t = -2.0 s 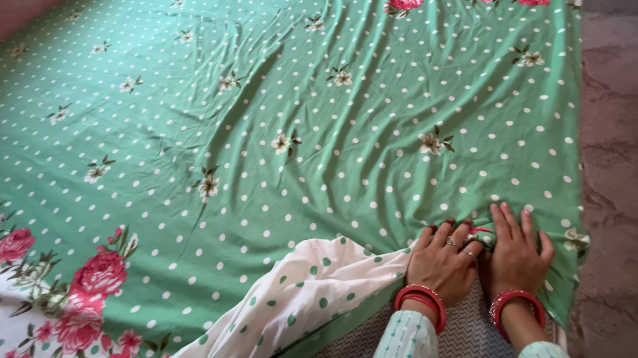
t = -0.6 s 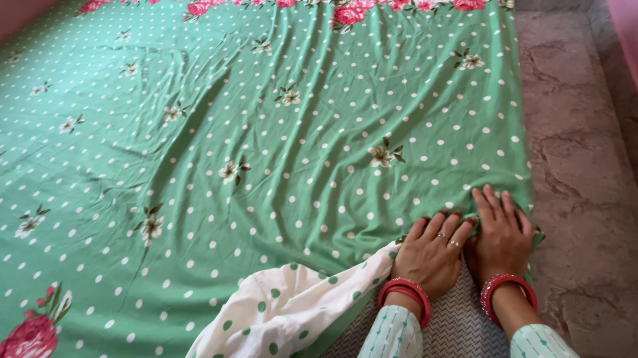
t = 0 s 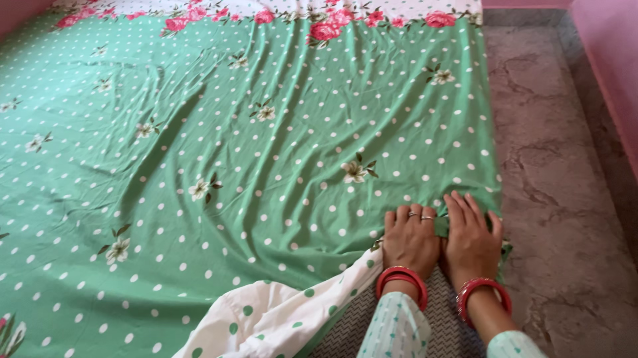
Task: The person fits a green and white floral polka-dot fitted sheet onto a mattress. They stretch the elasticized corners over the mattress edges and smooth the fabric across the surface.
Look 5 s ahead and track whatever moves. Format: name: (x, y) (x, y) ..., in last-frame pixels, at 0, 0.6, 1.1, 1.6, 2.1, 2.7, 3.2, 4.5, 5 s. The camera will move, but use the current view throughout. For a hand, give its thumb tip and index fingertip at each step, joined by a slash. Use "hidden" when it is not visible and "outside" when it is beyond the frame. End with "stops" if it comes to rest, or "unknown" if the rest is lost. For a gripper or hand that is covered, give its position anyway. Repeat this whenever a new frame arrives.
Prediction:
green and white floral polka-dot sheet: (249, 154) (266, 136) (282, 132) (294, 135) (293, 140) (295, 136) (288, 136) (297, 135) (303, 122)
left hand: (434, 229)/(430, 213) (455, 234)/(443, 194) (443, 203)/(437, 195) (481, 210)/(482, 177) (460, 188)/(451, 202) (422, 168)/(416, 184) (475, 220)/(463, 204) (424, 175)/(417, 174) (459, 175)/(441, 155)
right hand: (451, 217)/(449, 193) (457, 219)/(469, 193) (465, 215)/(488, 192) (469, 214)/(486, 203) (462, 203)/(481, 198) (465, 216)/(487, 190) (461, 213)/(481, 190) (438, 178)/(452, 158) (434, 166)/(447, 152)

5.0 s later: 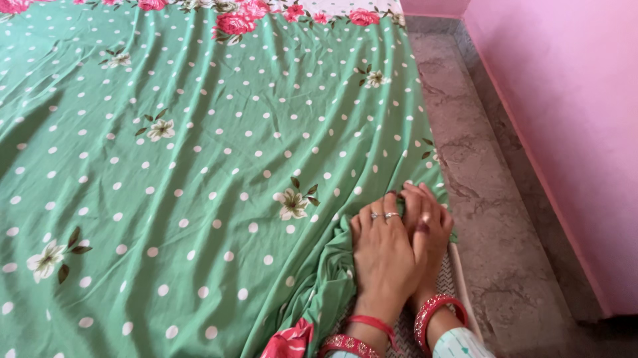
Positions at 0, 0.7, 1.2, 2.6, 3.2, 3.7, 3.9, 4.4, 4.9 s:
green and white floral polka-dot sheet: (204, 169) (229, 143) (227, 130) (196, 157) (213, 123) (239, 82) (246, 74) (230, 95) (168, 110)
left hand: (424, 225)/(396, 198) (406, 199)/(390, 198) (309, 179)/(295, 175) (389, 223)/(375, 187) (378, 189)/(364, 179) (376, 185)/(360, 167) (384, 181)/(363, 161) (378, 183)/(361, 162) (354, 165)/(342, 148)
right hand: (389, 211)/(402, 192) (401, 201)/(425, 180) (400, 202)/(432, 172) (391, 194)/(392, 171) (395, 204)/(387, 166) (392, 182)/(384, 156) (398, 172)/(391, 147) (391, 175)/(386, 153) (393, 157)/(414, 131)

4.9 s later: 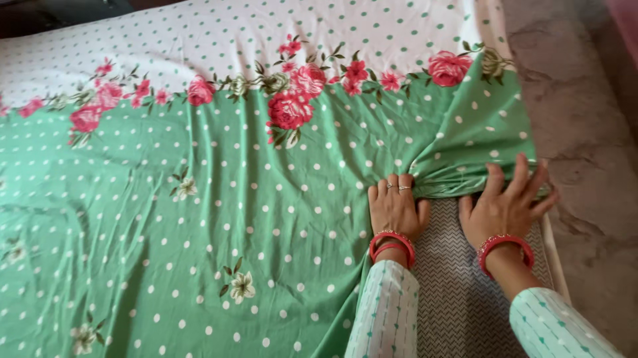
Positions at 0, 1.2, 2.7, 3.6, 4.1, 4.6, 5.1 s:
green and white floral polka-dot sheet: (239, 164) (286, 112) (294, 96) (287, 101) (307, 80) (309, 80) (311, 72)
left hand: (422, 204)/(408, 184) (408, 143)/(407, 146) (403, 139)/(405, 129) (473, 145)/(432, 127) (488, 123)/(484, 113) (468, 124)/(454, 118) (464, 97)/(455, 105)
right hand: (468, 193)/(494, 166) (454, 182)/(477, 148) (452, 136)/(478, 105) (463, 134)/(483, 107) (464, 130)/(487, 104) (464, 120)/(495, 91) (464, 108)/(506, 82)

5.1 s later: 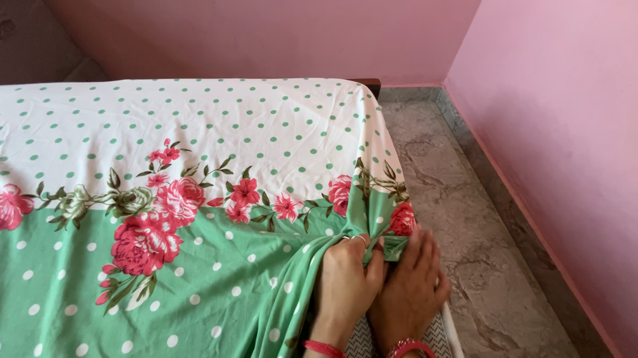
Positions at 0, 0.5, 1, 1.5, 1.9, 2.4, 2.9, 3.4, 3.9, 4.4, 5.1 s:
green and white floral polka-dot sheet: (184, 214) (185, 208) (183, 212) (179, 213) (181, 209) (188, 208) (186, 212) (157, 244) (118, 266) (119, 242) (138, 220)
left hand: (379, 246)/(371, 253) (388, 247)/(376, 221) (385, 255)/(374, 239) (383, 243)/(373, 241) (375, 235)/(368, 237) (360, 226)/(357, 237) (364, 233)/(357, 238) (404, 284)/(406, 256) (364, 228)/(348, 203) (374, 220)/(368, 190) (349, 176)/(347, 172)
right hand: (381, 254)/(421, 227) (389, 252)/(395, 226) (384, 245)/(394, 226) (378, 243)/(396, 216) (374, 241)/(400, 213) (374, 239)/(407, 212) (368, 225)/(405, 187) (371, 215)/(389, 184) (376, 209)/(389, 190) (372, 208)/(400, 184) (374, 193)/(398, 166)

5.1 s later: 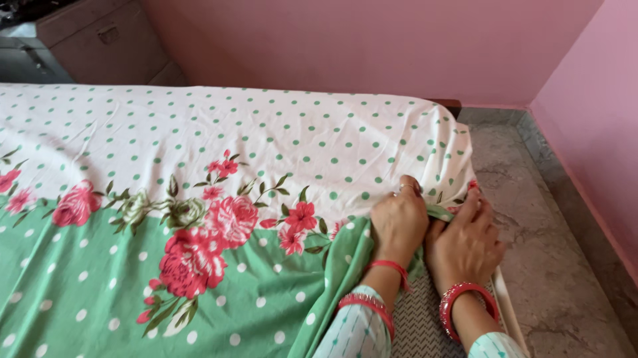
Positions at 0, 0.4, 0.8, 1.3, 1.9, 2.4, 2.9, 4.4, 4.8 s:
green and white floral polka-dot sheet: (199, 214) (230, 208) (237, 200) (242, 195) (237, 202) (239, 209) (225, 220) (210, 181) (180, 189)
left hand: (414, 196)/(412, 191) (443, 215)/(426, 186) (444, 184)/(435, 182) (447, 172)/(445, 182) (454, 176)/(442, 180) (433, 191)/(419, 165) (427, 186)/(415, 165) (378, 194)/(370, 167) (379, 207)/(370, 186)
right hand: (444, 219)/(476, 191) (445, 205)/(476, 183) (457, 194)/(479, 180) (452, 176)/(468, 167) (508, 156)/(496, 157) (442, 182)/(478, 158) (448, 185)/(477, 163) (421, 187)/(422, 150) (404, 205)/(399, 167)

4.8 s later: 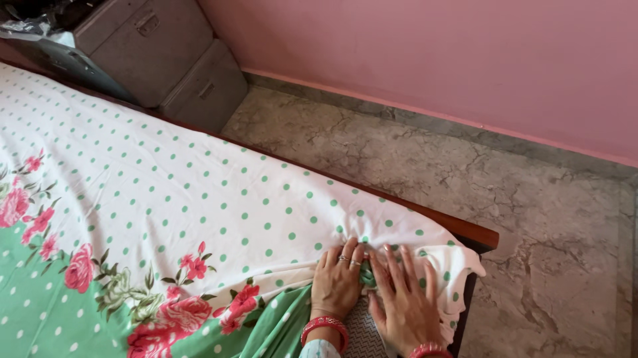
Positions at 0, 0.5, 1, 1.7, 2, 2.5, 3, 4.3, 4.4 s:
green and white floral polka-dot sheet: (155, 239) (129, 252) (141, 236) (111, 253) (149, 228) (232, 191) (251, 181) (250, 174) (251, 174)
left hand: (358, 269)/(358, 243) (300, 301)/(298, 273) (313, 275)/(316, 239) (318, 294)/(311, 251) (360, 285)/(357, 233) (371, 254)/(382, 229) (357, 225)/(367, 203) (386, 228)/(392, 204) (387, 215)/(391, 203)
right hand: (370, 290)/(378, 252) (386, 280)/(365, 244) (373, 269)/(361, 229) (378, 288)/(366, 246) (383, 269)/(413, 244) (380, 255)/(406, 226) (399, 259)/(443, 248) (424, 212)/(433, 201) (428, 219)/(439, 205)

